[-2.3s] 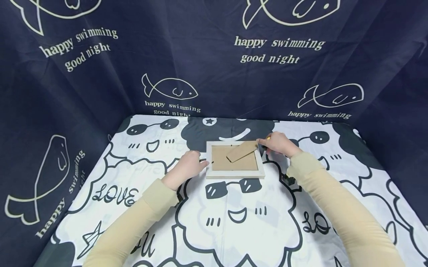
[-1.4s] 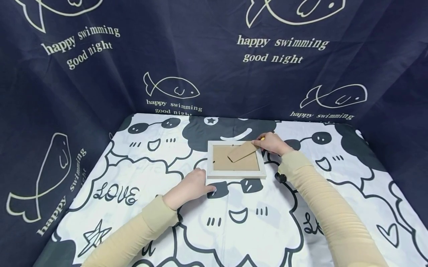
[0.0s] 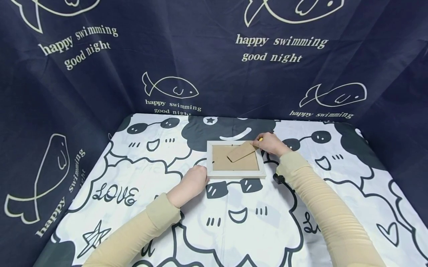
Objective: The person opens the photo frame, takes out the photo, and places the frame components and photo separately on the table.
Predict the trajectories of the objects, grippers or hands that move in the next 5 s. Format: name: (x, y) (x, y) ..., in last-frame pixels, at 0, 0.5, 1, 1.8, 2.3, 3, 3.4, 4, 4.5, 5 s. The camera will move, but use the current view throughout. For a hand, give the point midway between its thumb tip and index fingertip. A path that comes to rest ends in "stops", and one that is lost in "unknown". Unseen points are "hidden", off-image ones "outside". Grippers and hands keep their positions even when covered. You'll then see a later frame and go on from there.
black and yellow screwdriver: (261, 139) (261, 139) (264, 138) (271, 143) (277, 150) (280, 158) (279, 161) (277, 164) stops
left hand: (210, 178) (210, 177) (209, 171) (205, 163) (206, 158) (206, 154) (206, 151) (208, 151) stops
right hand: (258, 144) (259, 145) (262, 145) (268, 151) (272, 158) (273, 166) (272, 170) (271, 173) stops

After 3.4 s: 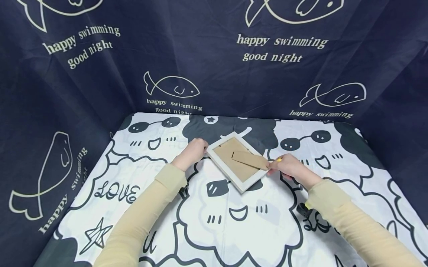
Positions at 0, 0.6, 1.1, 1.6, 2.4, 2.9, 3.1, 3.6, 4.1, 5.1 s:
black and yellow screwdriver: (280, 160) (277, 163) (276, 164) (276, 165) (276, 164) (280, 152) (284, 138) (289, 141) (288, 147) (251, 151)
left hand: (207, 150) (209, 150) (211, 149) (210, 152) (217, 154) stops
right hand: (273, 168) (271, 172) (271, 172) (272, 173) (271, 172) (273, 156) (273, 142) (287, 125) (302, 142) (269, 154)

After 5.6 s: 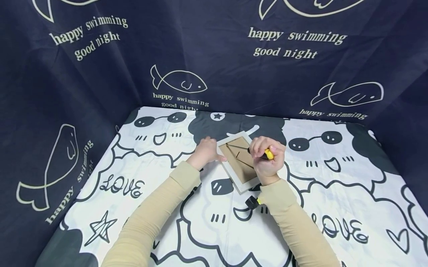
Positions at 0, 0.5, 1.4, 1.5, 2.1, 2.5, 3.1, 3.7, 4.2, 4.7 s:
black and yellow screwdriver: (253, 151) (253, 150) (255, 151) (255, 151) (249, 154) (244, 141) (240, 125) (232, 115) (228, 108) (231, 106)
right hand: (270, 152) (271, 151) (274, 153) (274, 153) (265, 157) (257, 138) (248, 112) (238, 96) (231, 87) (236, 82)

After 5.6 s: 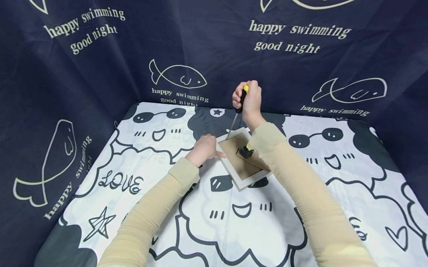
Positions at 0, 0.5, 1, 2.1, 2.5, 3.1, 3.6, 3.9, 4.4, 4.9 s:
black and yellow screwdriver: (239, 108) (250, 124) (287, 132) (304, 163) (305, 166) (305, 167) (274, 160) (273, 162) (272, 166) (268, 170)
left hand: (223, 149) (223, 149) (223, 148) (227, 160) (232, 173) (233, 174) (233, 172) (232, 170) (229, 164) (226, 162)
right hand: (248, 88) (262, 113) (289, 126) (273, 155) (270, 156) (269, 155) (268, 159) (268, 161) (266, 169) (267, 175)

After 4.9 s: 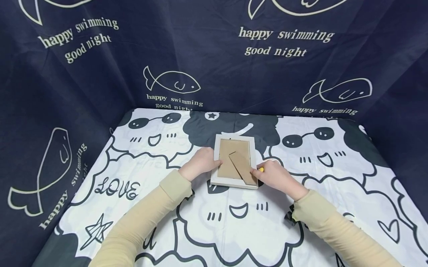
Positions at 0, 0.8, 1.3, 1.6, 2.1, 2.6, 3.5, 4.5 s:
black and yellow screwdriver: (261, 170) (270, 160) (310, 153) (314, 149) (317, 146) (315, 151) (312, 151) hidden
left hand: (221, 164) (221, 165) (221, 166) (221, 165) (220, 165) (220, 164) (220, 165) (244, 169)
right hand: (261, 175) (266, 165) (293, 134) (304, 123) (311, 122) (310, 131) (311, 133) (290, 128)

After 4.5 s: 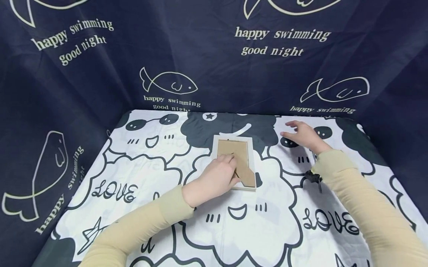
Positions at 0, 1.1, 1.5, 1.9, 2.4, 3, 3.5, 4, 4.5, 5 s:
white photo frame with brown cardboard back: (234, 159) (234, 159) (234, 159) (232, 160) (231, 159) (231, 157) (232, 153) (233, 147) (236, 139) (235, 134)
left hand: (242, 170) (255, 181) (254, 180) (254, 179) (253, 180) (251, 175) (251, 171) (250, 160) (246, 152) (238, 148)
right hand: (288, 128) (255, 139) (255, 140) (255, 139) (255, 138) (256, 135) (255, 133) (253, 130) (254, 128) (258, 131)

